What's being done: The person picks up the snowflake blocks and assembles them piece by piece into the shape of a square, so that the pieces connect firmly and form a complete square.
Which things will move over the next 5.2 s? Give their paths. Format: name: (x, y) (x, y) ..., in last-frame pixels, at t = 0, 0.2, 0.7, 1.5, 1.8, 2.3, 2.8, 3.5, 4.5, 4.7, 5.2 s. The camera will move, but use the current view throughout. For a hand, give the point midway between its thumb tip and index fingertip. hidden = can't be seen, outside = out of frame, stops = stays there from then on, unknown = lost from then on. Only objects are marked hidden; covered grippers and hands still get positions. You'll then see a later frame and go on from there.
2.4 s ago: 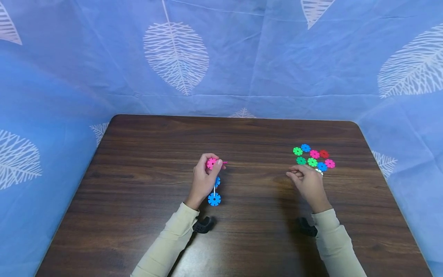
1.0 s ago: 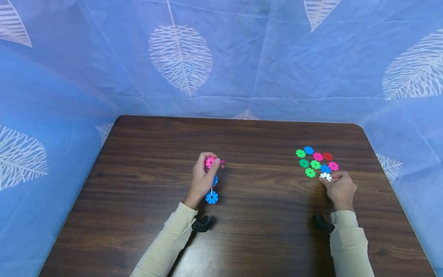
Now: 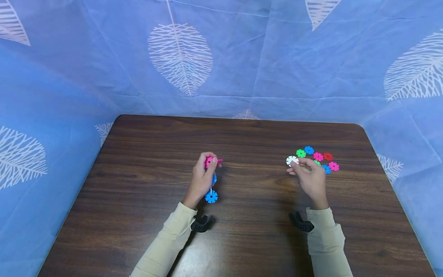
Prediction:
snowflake block assembly: (214, 179) (214, 179) (220, 182) (224, 187) (224, 186) (225, 186) (218, 182) stops
white snowflake block: (292, 161) (282, 162) (254, 164) (239, 170) (239, 169) (238, 169) (231, 164) stops
light green snowflake block: (310, 172) (310, 172) (310, 172) (310, 172) (310, 172) (310, 172) (310, 172) (310, 172) (312, 173) (310, 172) (292, 164)
left hand: (221, 159) (223, 160) (229, 164) (235, 168) (236, 168) (237, 167) (228, 161) stops
right hand: (297, 162) (287, 162) (259, 166) (244, 171) (245, 170) (243, 170) (269, 169) (318, 173) (318, 174) (316, 172) (299, 163)

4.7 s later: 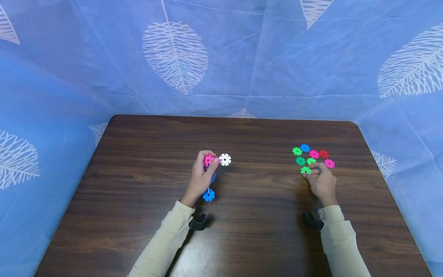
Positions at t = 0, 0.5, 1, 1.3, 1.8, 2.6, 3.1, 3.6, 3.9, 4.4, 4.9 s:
snowflake block assembly: (213, 178) (214, 179) (215, 179) (216, 179) (216, 181) (216, 182) (219, 183) (218, 184) (217, 184) (210, 188) (207, 187)
white snowflake block: (225, 159) (227, 161) (227, 161) (228, 161) (230, 163) (230, 163) (233, 165) (232, 165) (230, 165) (224, 170) (222, 171)
light green snowflake block: (306, 170) (289, 162) (269, 159) (256, 160) (244, 162) (240, 163) (241, 163) (241, 164) (238, 164) (232, 170) (231, 173)
left hand: (221, 158) (223, 158) (224, 159) (225, 158) (227, 161) (227, 161) (230, 163) (229, 164) (227, 165) (225, 169) (227, 169)
right hand: (312, 170) (295, 161) (274, 162) (262, 162) (250, 164) (245, 165) (246, 166) (246, 167) (251, 165) (286, 171) (325, 171)

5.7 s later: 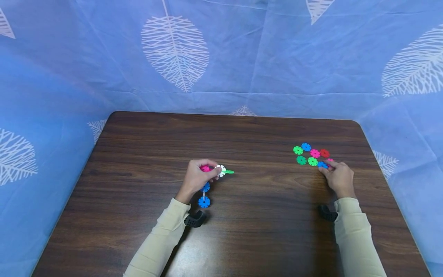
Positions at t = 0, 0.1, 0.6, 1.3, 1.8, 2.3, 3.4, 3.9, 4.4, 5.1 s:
snowflake block assembly: (206, 187) (206, 187) (206, 187) (209, 186) (210, 184) (212, 185) (212, 188) (217, 188) (220, 181) (223, 184)
white snowflake block: (221, 171) (221, 171) (221, 171) (223, 169) (223, 168) (224, 169) (224, 171) (227, 168) (227, 160) (214, 165)
light green snowflake block: (230, 172) (230, 172) (229, 171) (232, 170) (231, 169) (233, 170) (232, 171) (236, 167) (234, 157) (215, 157)
blue snowflake block: (323, 165) (323, 166) (324, 166) (305, 165) (282, 166) (253, 170) (242, 171) (245, 166) (242, 152) (216, 149)
left hand: (225, 169) (225, 169) (225, 169) (227, 168) (227, 167) (229, 167) (229, 169) (232, 167) (230, 159) (223, 159)
right hand: (328, 164) (328, 164) (330, 165) (310, 162) (288, 164) (258, 170) (247, 170) (250, 165) (233, 187) (249, 183)

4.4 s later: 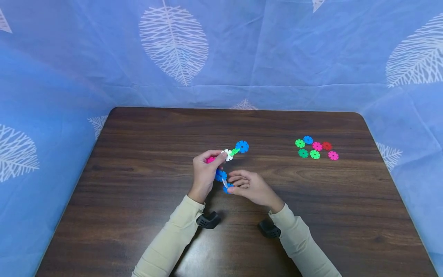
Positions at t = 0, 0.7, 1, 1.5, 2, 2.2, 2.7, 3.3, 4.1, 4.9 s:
snowflake block assembly: (221, 175) (224, 178) (224, 179) (222, 179) (222, 181) (221, 181) (220, 181) (219, 182) (219, 183) (221, 187)
white snowflake block: (228, 155) (215, 160) (218, 164) (214, 163) (214, 164) (213, 164) (213, 165) (213, 165) (214, 165) (217, 168)
light green snowflake block: (235, 151) (216, 151) hidden hidden hidden hidden hidden hidden hidden hidden
blue snowflake block: (242, 146) (217, 143) (216, 148) (211, 147) (210, 148) (210, 147) (210, 148) (211, 148) (212, 149) (216, 151)
dark green snowflake block: (303, 153) (303, 153) (303, 153) (303, 153) (303, 153) (304, 152) (305, 152) (289, 147) (242, 150) (226, 152)
left hand: (230, 153) (224, 154) (226, 152) (221, 152) (220, 152) (219, 152) (219, 152) (216, 149) (218, 147) (222, 151)
right hand: (235, 181) (250, 177) (250, 177) (265, 168) (308, 153) (308, 152) (310, 154) (293, 148) (247, 154) (232, 157)

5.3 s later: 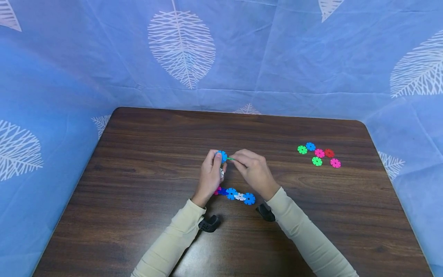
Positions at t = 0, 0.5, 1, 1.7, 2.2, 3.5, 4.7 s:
light green snowflake block: (317, 162) (317, 162) (317, 162) (317, 162) (317, 161) (307, 156) (249, 156)
right hand: (236, 161) (236, 162) (239, 161) (292, 163) (328, 161) (312, 156) (254, 158)

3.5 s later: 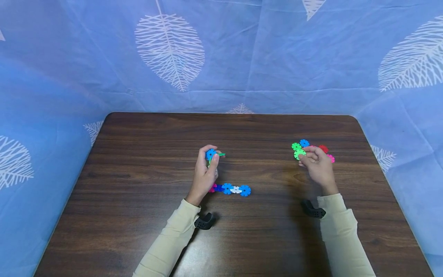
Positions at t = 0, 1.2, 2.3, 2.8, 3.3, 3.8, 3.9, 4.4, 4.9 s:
light green snowflake block: (300, 154) (240, 156) (232, 160) (226, 157) stops
pink snowflake block: (332, 158) (332, 158) (332, 158) (332, 158) (332, 158) (329, 158) (329, 159) (330, 158) (323, 156)
right hand: (306, 153) (247, 157) (239, 161) (246, 156) (304, 157) (336, 159) (337, 160) (336, 158) (331, 156)

